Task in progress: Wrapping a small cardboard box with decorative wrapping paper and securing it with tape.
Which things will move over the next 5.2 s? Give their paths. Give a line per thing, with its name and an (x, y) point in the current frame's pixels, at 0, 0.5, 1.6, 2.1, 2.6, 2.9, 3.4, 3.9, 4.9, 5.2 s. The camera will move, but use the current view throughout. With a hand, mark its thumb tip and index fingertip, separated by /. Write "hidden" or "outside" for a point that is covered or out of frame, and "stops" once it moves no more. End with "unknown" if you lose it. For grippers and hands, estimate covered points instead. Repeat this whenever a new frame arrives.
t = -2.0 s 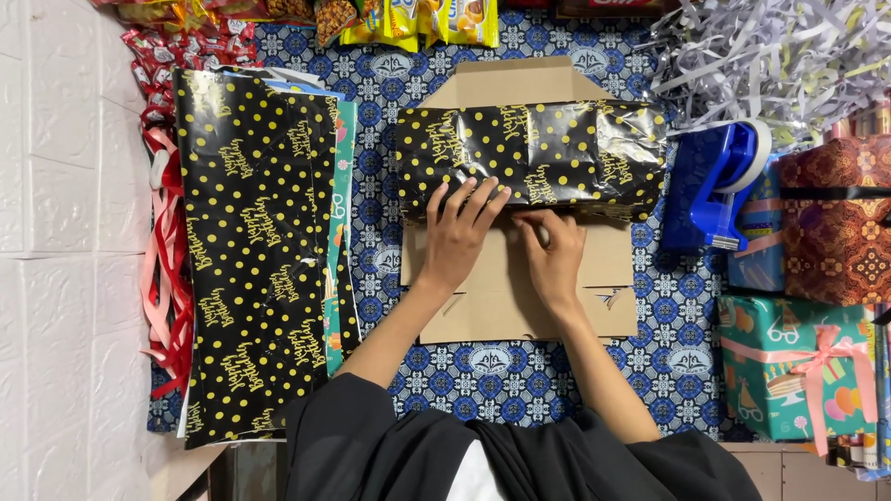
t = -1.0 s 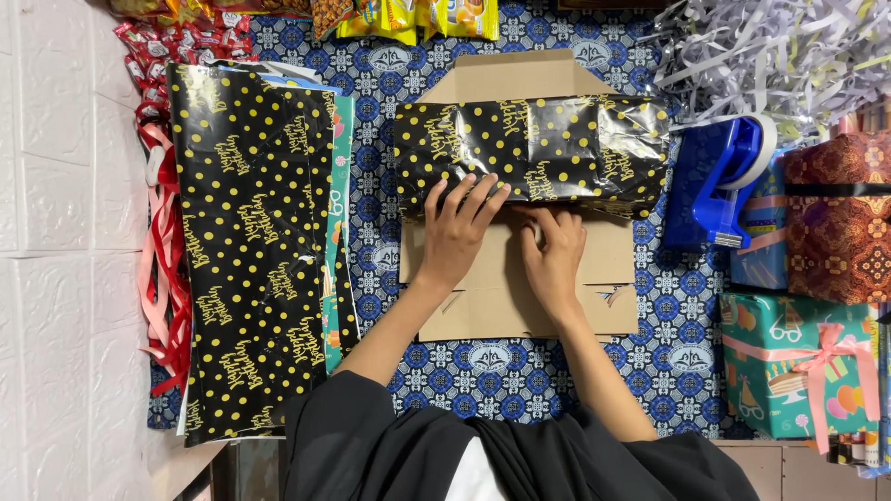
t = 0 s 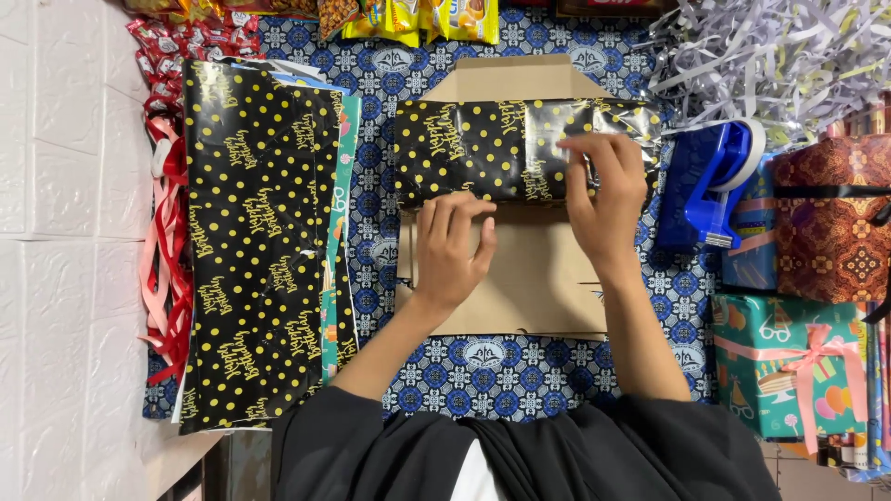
box wrapped in black and gold polka-dot birthday paper: (526, 153) (516, 141) (502, 143) (503, 147) (506, 151) stops
left hand: (491, 220)/(494, 206) (471, 213)/(461, 186) (416, 184)/(438, 161) (473, 174)/(451, 129) (501, 41)/(484, 2) (536, 34)/(501, 39) (532, 26)/(508, 38) (423, 117)/(423, 89) (399, 110)/(412, 74) (440, 114)/(446, 77)
right hand: (584, 153)/(560, 144) (527, 106)/(534, 89) (617, 157)/(569, 177) (542, 175)/(556, 133) (567, 268)/(546, 270) (501, 308)/(505, 300) (506, 294)/(511, 294) (608, 157)/(598, 123) (611, 111)/(592, 72) (581, 116)/(565, 79)

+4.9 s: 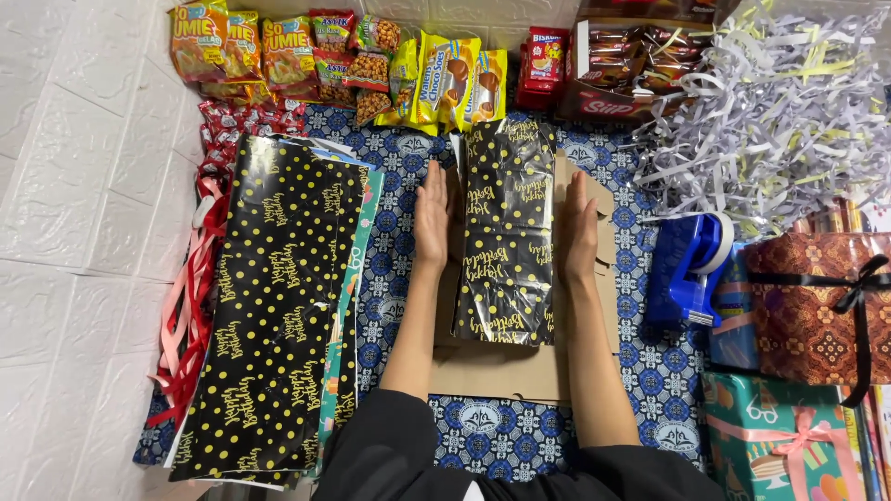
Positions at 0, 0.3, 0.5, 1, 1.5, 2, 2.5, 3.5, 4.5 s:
left hand: (418, 188)/(432, 160) (453, 193)/(460, 164) (448, 187)/(450, 159) (457, 174)/(449, 168) (451, 178)/(452, 188) (445, 172)/(450, 185) (454, 178)/(453, 188) (426, 248)/(441, 243) (459, 278)/(460, 282)
right hand: (597, 201)/(582, 169) (572, 203)/(559, 172) (578, 206)/(564, 174) (579, 207)/(565, 175) (578, 207)/(564, 174) (581, 203)/(564, 171) (579, 203)/(565, 171) (593, 261)/(581, 256) (562, 284)/(559, 275)

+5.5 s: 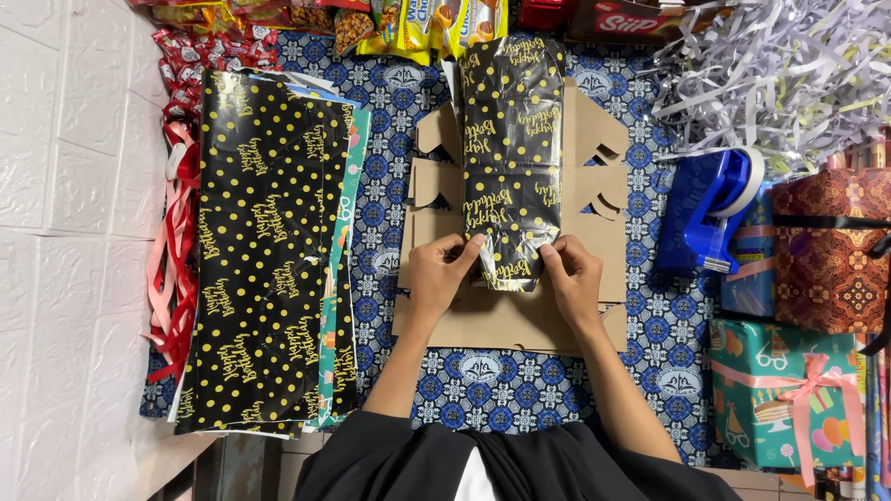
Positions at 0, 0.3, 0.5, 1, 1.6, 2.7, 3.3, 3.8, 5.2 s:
box wrapped in black and gold polka-dot birthday paper: (511, 161) (511, 158) (513, 156) (514, 155) (515, 152) (514, 145) (512, 137) stops
left hand: (486, 235)/(477, 262) (481, 233)/(476, 261) (476, 235)/(473, 263) (497, 243)/(467, 270) (489, 243)/(461, 272) (493, 244)/(468, 253) (496, 231)/(460, 206) (497, 230)/(508, 217) (495, 241)/(504, 227)
right hand: (542, 245)/(543, 264) (540, 247)/(535, 267) (542, 247)/(529, 260) (532, 252)/(524, 250) (525, 261)/(522, 255) (527, 248)/(542, 256) (528, 237)/(565, 208) (533, 234)/(519, 228) (516, 226)/(535, 210)

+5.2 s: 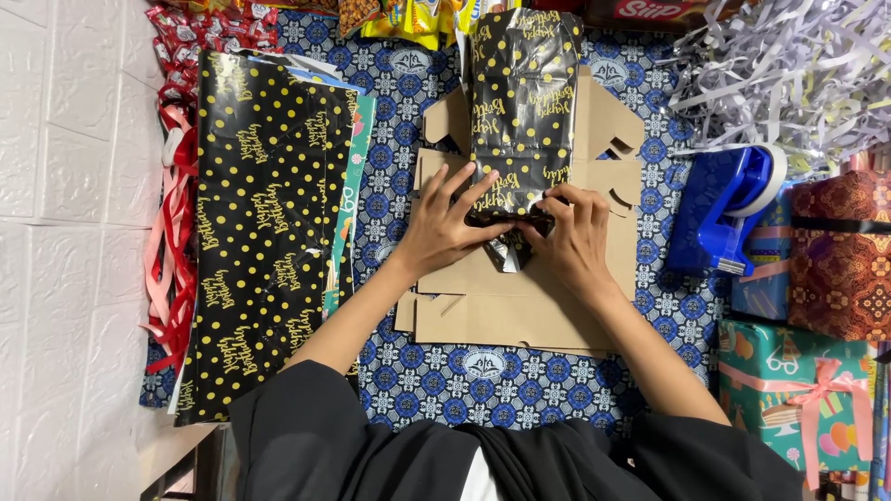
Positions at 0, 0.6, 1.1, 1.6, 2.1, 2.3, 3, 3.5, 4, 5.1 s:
left hand: (502, 236)/(511, 223) (476, 239)/(497, 229) (489, 238)/(492, 224) (497, 245)/(491, 226) (501, 223)/(494, 211) (502, 225)/(494, 212) (503, 226)/(497, 213) (494, 219)/(491, 214) (480, 216)/(487, 217) (481, 221)/(495, 222)
right hand: (523, 221)/(544, 205) (531, 228)/(533, 223) (542, 236)/(527, 229) (536, 232)/(526, 227) (532, 231)/(535, 223) (537, 232)/(532, 225) (539, 235)/(533, 220) (539, 219)/(536, 216) (560, 224)/(539, 215) (552, 218)/(533, 225)

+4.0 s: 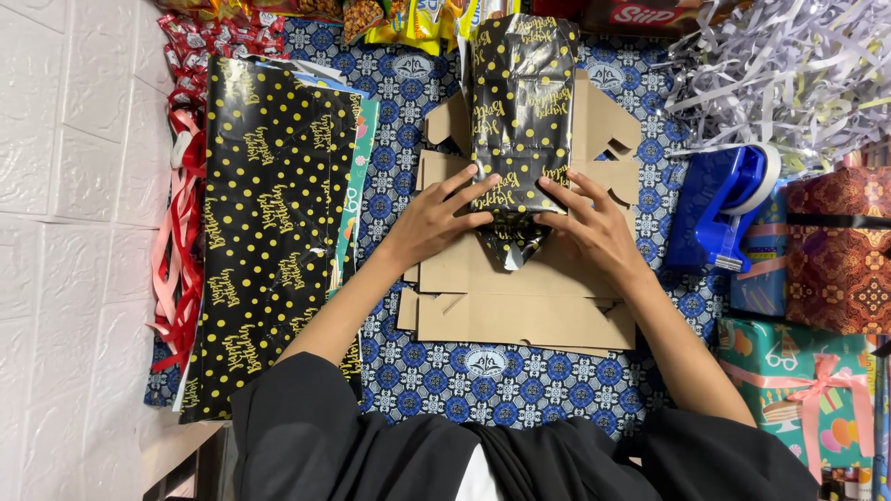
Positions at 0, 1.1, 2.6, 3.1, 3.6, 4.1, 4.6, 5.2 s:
left hand: (481, 214)/(487, 215) (482, 219)/(495, 220) (497, 222)/(488, 214) (489, 219)/(500, 216) (488, 219)/(504, 218) (486, 213)/(513, 216) (486, 213)/(516, 210) (479, 205)/(516, 205)
right hand: (559, 222)/(538, 213) (551, 216)/(533, 224) (540, 213)/(534, 220) (544, 217)/(541, 212) (543, 214)/(542, 220) stops

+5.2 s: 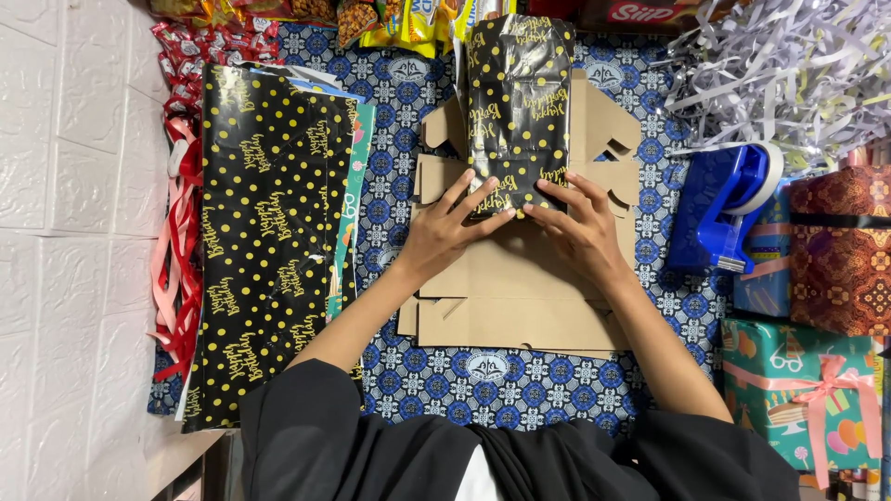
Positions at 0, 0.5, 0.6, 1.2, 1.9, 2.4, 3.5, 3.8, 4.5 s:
strip of clear tape: hidden hidden hidden hidden hidden hidden hidden (738, 241) (723, 275)
left hand: (478, 211)/(516, 211) (496, 214)/(515, 202) (499, 215)/(513, 204) (512, 217)/(508, 207) (510, 213)/(510, 208) (508, 214)/(517, 211) (501, 223)/(517, 212) stops
right hand: (540, 215)/(527, 208) (529, 215)/(529, 202) (530, 214)/(529, 203) (530, 214)/(522, 202) (532, 215)/(521, 216) (530, 214)/(521, 205) (735, 243)/(745, 222) (740, 244)/(739, 249) (723, 283)/(713, 287)

